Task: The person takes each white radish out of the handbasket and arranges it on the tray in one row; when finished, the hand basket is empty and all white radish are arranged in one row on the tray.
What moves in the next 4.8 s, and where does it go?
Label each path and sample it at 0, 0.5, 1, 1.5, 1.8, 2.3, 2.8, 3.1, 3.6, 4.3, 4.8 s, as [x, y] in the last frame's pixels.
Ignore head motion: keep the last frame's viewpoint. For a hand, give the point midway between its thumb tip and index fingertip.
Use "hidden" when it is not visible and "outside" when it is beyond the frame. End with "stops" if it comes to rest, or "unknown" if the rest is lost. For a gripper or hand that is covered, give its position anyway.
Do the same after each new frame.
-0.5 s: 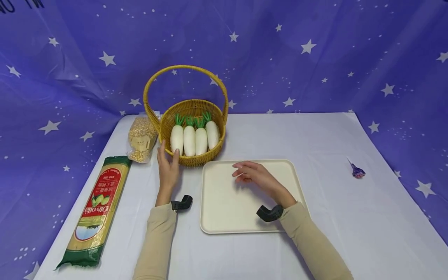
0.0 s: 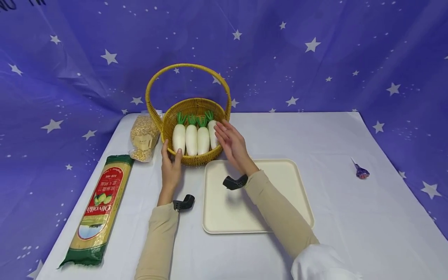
white radish with green leaves: [214, 133] [214, 133] [214, 133] [213, 134] [212, 132] [209, 128] [204, 126] [207, 127] [217, 171] [212, 198] [212, 199]
right hand: [222, 124] [208, 116] [207, 124] [209, 127] [208, 126] [205, 127] [204, 123] [210, 125] [220, 172] [209, 199] [210, 199]

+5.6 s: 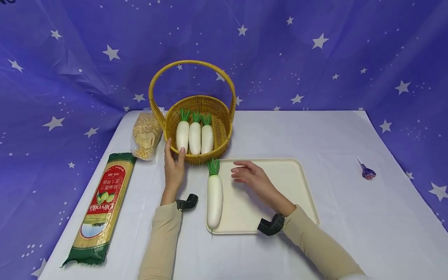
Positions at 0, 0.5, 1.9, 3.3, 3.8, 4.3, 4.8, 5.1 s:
white radish with green leaves: [207, 138] [207, 138] [207, 137] [204, 126] [229, 142] [253, 190] [253, 199] [252, 200]
right hand: [233, 167] [226, 121] [206, 131] [199, 120] [223, 138] [246, 185] [246, 195] [244, 195]

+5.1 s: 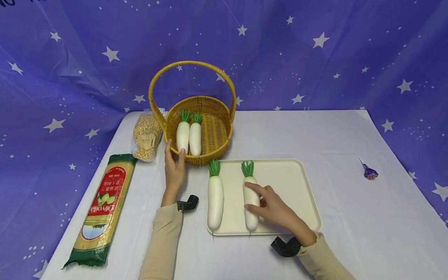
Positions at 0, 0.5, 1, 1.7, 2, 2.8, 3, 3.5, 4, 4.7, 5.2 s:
white radish with green leaves: [195, 138] [195, 138] [195, 138] [195, 138] [195, 138] [195, 138] [195, 138] [195, 138] [195, 138] [195, 137] [193, 127]
right hand: [245, 196] [249, 193] [252, 192] [263, 170] [263, 141] [204, 110] [202, 114] [197, 125] [194, 131] [188, 138] [188, 124]

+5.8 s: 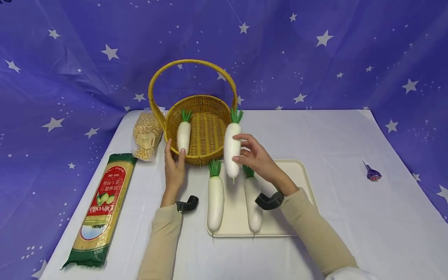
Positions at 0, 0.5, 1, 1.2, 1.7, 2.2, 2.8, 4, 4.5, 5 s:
white radish with green leaves: [232, 148] [275, 191] [281, 200] [282, 201] [286, 202] [285, 202] [284, 192] stops
right hand: [232, 148] [273, 194] [275, 200] [278, 197] [280, 198] [282, 194] [239, 145] [189, 131] [183, 134] [180, 138]

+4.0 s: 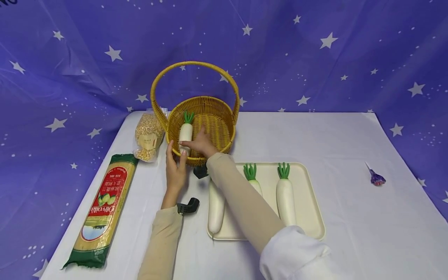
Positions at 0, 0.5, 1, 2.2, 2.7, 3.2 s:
white radish with green leaves: [186, 137] [186, 137] [188, 138] [229, 143] [305, 191] [313, 206]
right hand: [191, 132] [185, 135] [182, 140] [231, 144] [306, 193] [310, 209]

